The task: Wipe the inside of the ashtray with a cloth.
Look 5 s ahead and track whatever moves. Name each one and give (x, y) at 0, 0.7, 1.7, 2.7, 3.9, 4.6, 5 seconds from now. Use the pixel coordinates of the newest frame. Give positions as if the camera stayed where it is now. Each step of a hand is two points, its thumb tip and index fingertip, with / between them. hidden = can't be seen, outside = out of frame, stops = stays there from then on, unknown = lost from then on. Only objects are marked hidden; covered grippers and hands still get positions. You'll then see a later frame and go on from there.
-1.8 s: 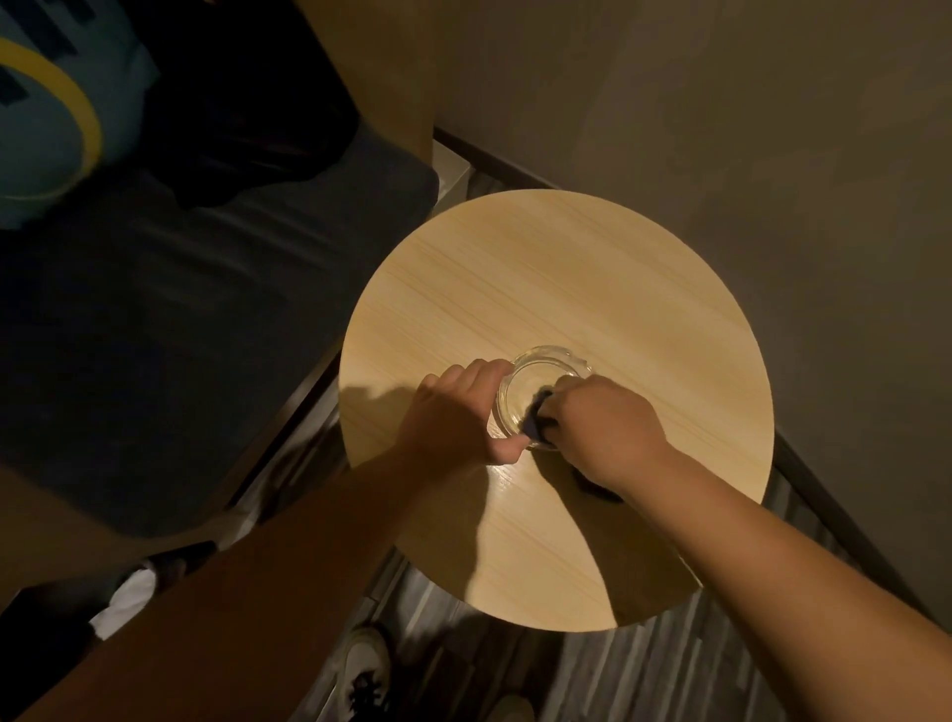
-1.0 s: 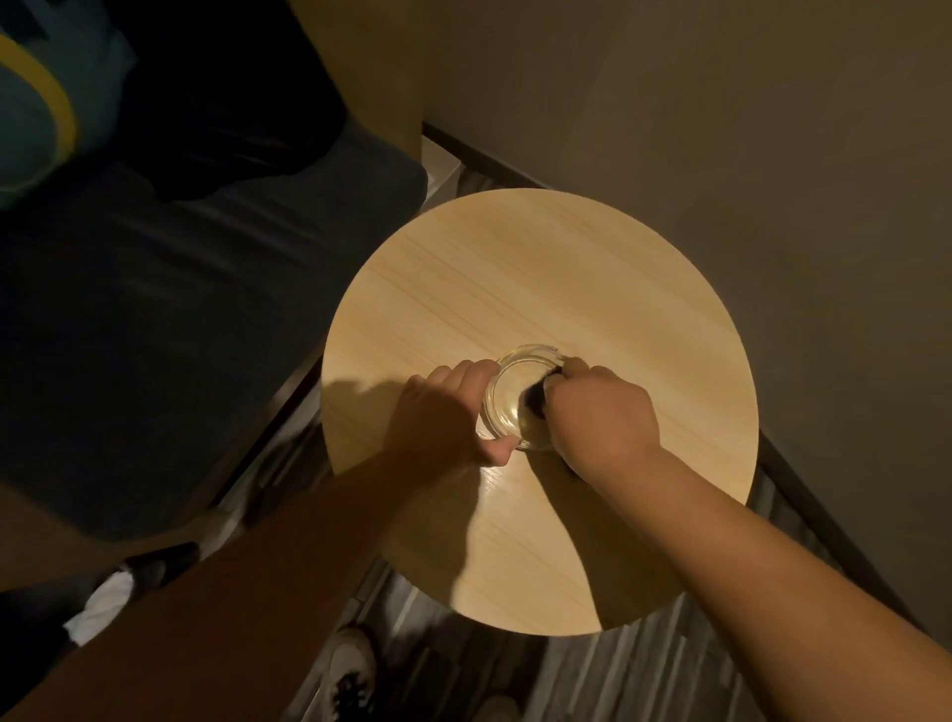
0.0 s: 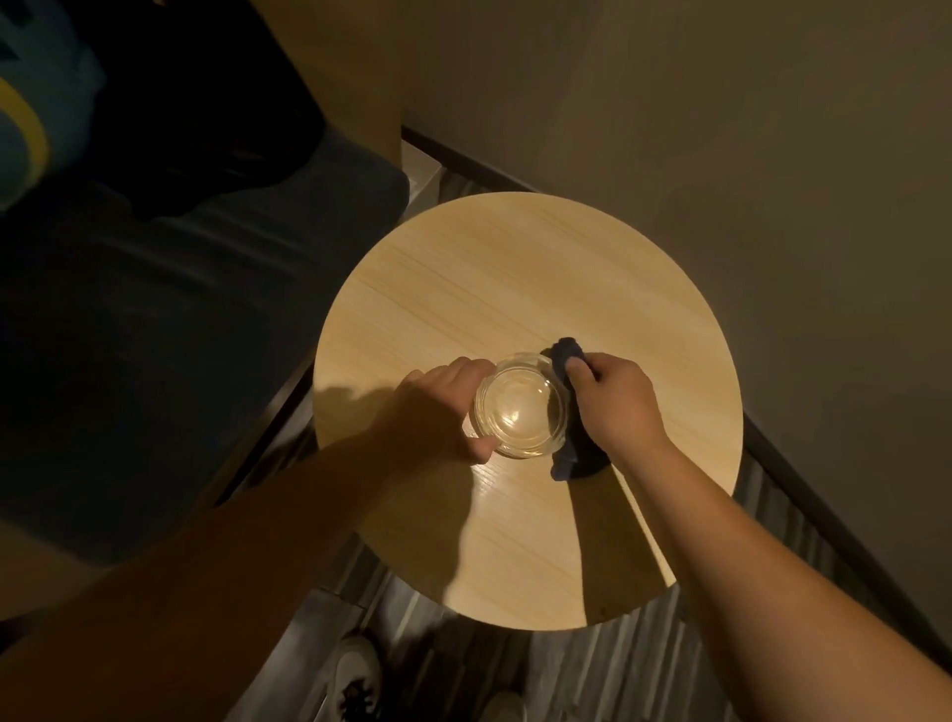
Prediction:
clear glass ashtray: (522, 406) (526, 404) (526, 407) (512, 442) (504, 443) (508, 451) (508, 455)
dark blue cloth: (573, 412) (574, 447) (564, 444) (556, 453) (538, 468) (539, 473) (554, 467)
left hand: (489, 432)/(486, 376) (452, 424)/(460, 439) (489, 396)/(479, 382) (471, 401)/(460, 414) (467, 420)/(456, 418) (474, 431)/(458, 421) (457, 427)/(449, 431)
right hand: (576, 358)/(570, 386) (572, 390)/(576, 416) (577, 383)/(572, 405) (544, 388)/(542, 406) (551, 404)/(548, 423) (555, 409)/(554, 424) (527, 397)/(525, 404)

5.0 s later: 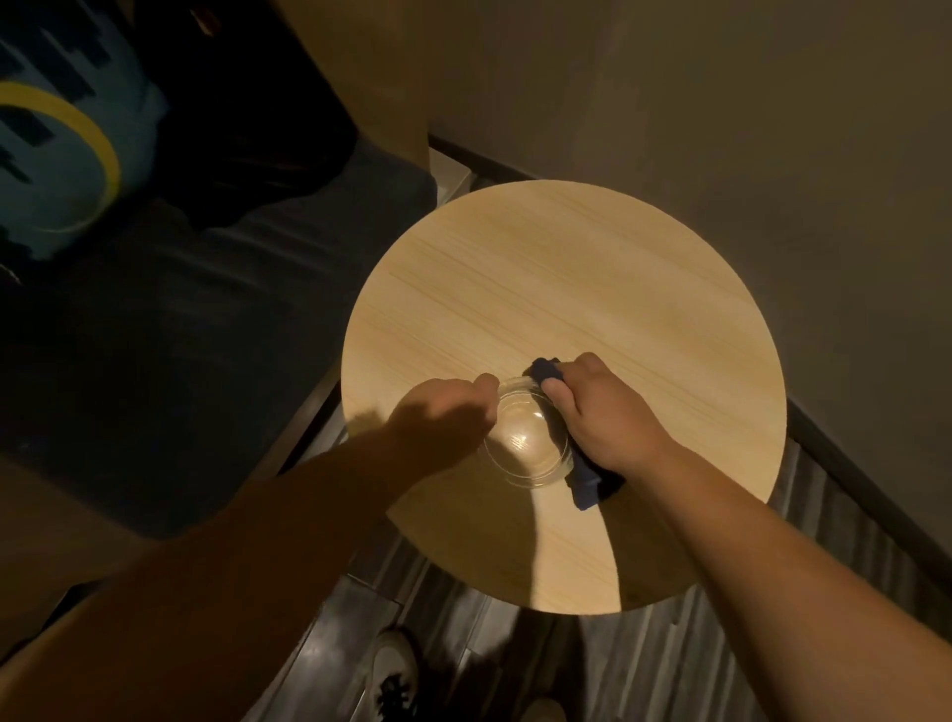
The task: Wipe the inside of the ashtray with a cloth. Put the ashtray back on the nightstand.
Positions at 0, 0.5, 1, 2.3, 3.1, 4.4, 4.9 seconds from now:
clear glass ashtray: (528, 433) (530, 434) (531, 439) (488, 401) (488, 401) (488, 409) (450, 392)
dark blue cloth: (577, 447) (570, 481) (578, 450) (677, 455) (633, 498) (668, 498) (668, 498)
left hand: (479, 409)/(471, 412) (492, 412)/(482, 416) (474, 400)/(468, 415) (646, 425)/(648, 411) (579, 587)/(571, 512) (482, 457)/(448, 352) (445, 460)/(395, 325)
right hand: (547, 375)/(547, 386) (582, 408)/(580, 427) (545, 387)/(548, 366) (730, 464)/(708, 438) (668, 625)/(675, 526) (491, 470)/(527, 364) (462, 459)/(500, 315)

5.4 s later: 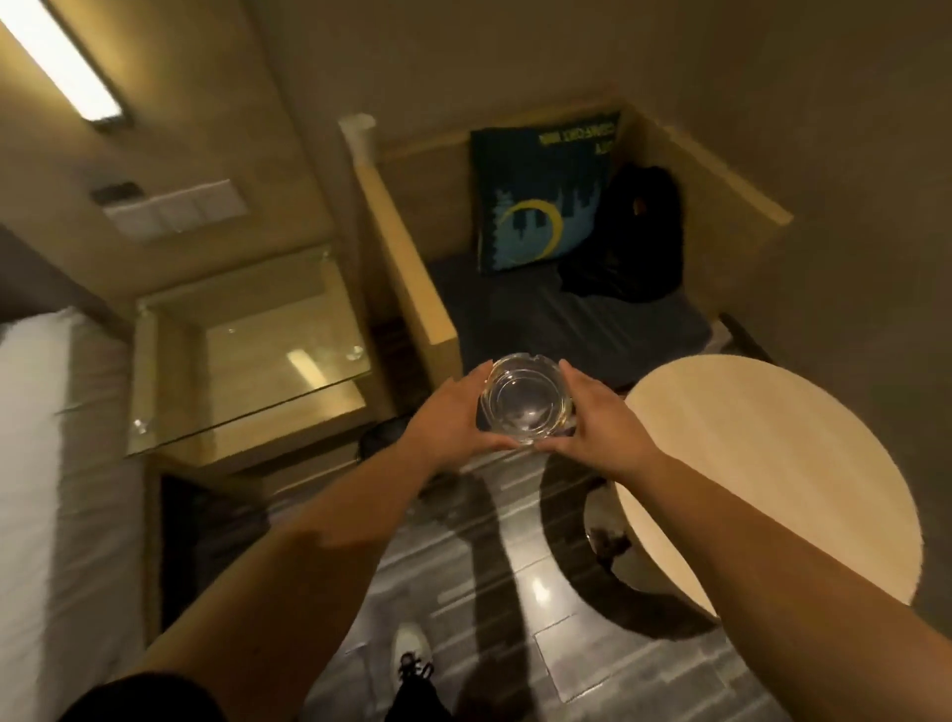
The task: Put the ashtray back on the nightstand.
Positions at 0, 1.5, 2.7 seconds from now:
clear glass ashtray: (525, 399) (46, 320) (132, 297)
left hand: (526, 447)/(505, 365) (56, 339)/(29, 307) (138, 315)/(122, 290)
right hand: (527, 446)/(555, 358) (68, 348)/(73, 289) (144, 317)/(150, 278)

